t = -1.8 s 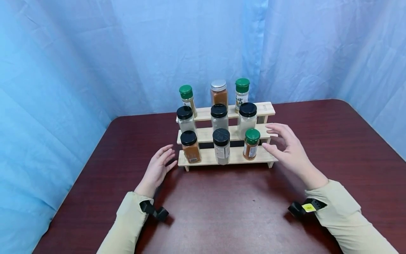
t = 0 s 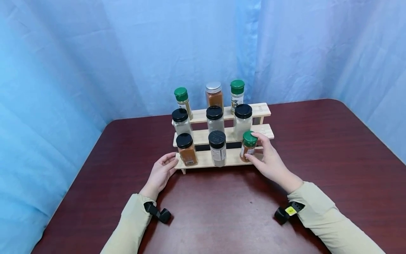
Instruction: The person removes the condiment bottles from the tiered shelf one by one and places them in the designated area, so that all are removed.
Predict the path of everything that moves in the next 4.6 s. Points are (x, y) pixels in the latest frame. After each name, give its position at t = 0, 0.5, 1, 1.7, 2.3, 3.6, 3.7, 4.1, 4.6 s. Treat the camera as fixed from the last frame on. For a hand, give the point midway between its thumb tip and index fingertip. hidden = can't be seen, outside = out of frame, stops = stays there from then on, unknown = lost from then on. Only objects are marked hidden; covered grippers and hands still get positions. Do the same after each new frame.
small green-capped bottle of red spice: (249, 146) (252, 144) (262, 138) (273, 131) (291, 125) (280, 119) stops
right hand: (252, 144) (256, 142) (265, 134) (279, 125) (296, 119) (285, 114) stops

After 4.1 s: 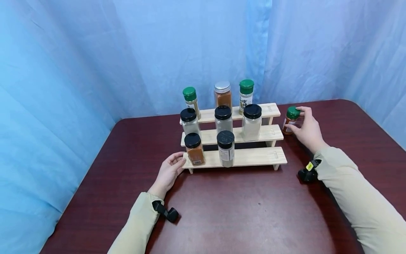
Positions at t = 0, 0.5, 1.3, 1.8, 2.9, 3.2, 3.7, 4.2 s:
right hand: (295, 116) (296, 115) (309, 118) (302, 128) (264, 142) (250, 143) (234, 146) (231, 149)

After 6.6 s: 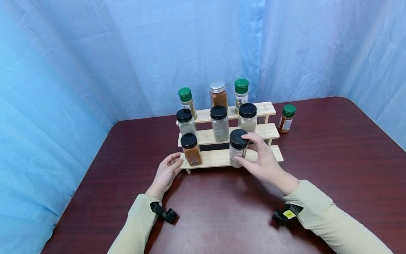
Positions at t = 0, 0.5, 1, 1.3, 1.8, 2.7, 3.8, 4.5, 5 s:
round black-capped bottle of pale spice: (238, 148) (257, 151) (272, 150) (283, 148) (301, 143) (312, 129) (308, 119) stops
right hand: (242, 147) (262, 150) (277, 146) (288, 144) (307, 138) (318, 121) (314, 114) stops

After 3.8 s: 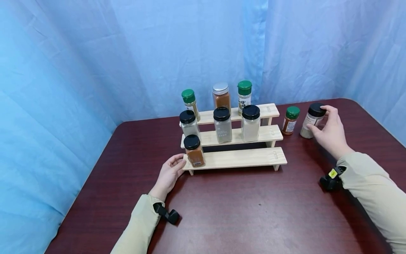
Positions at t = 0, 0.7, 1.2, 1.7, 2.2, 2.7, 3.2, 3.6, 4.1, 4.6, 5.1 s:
right hand: (318, 115) (318, 114) (318, 113) (322, 110) (324, 119) (311, 129) (268, 138) (247, 142) (220, 147) (201, 148) (197, 150)

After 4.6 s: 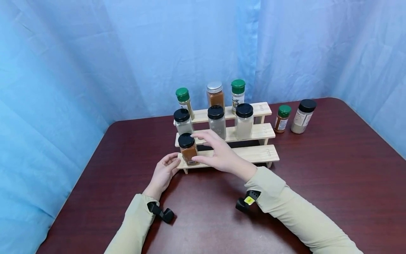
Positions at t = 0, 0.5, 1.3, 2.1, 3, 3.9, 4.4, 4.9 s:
square black-lidded jar of orange-brown spice: (188, 150) (188, 149) (188, 149) (191, 151) (204, 154) (227, 153) (246, 154) (276, 149)
right hand: (195, 147) (192, 149) (193, 148) (195, 150) (208, 152) (232, 152) (251, 153) (282, 147)

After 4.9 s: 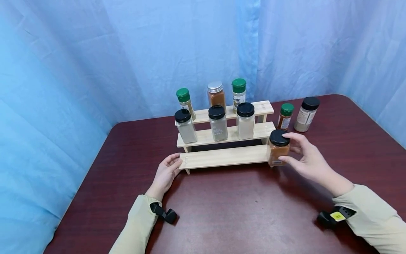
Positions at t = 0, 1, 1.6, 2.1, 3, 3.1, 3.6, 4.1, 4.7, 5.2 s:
square black-lidded jar of orange-brown spice: (278, 148) (333, 132) (336, 126) (336, 124) (333, 117) stops
right hand: (285, 147) (341, 127) (346, 121) (347, 120) (342, 112) (341, 112) (341, 111) (355, 106) (337, 119) (314, 122)

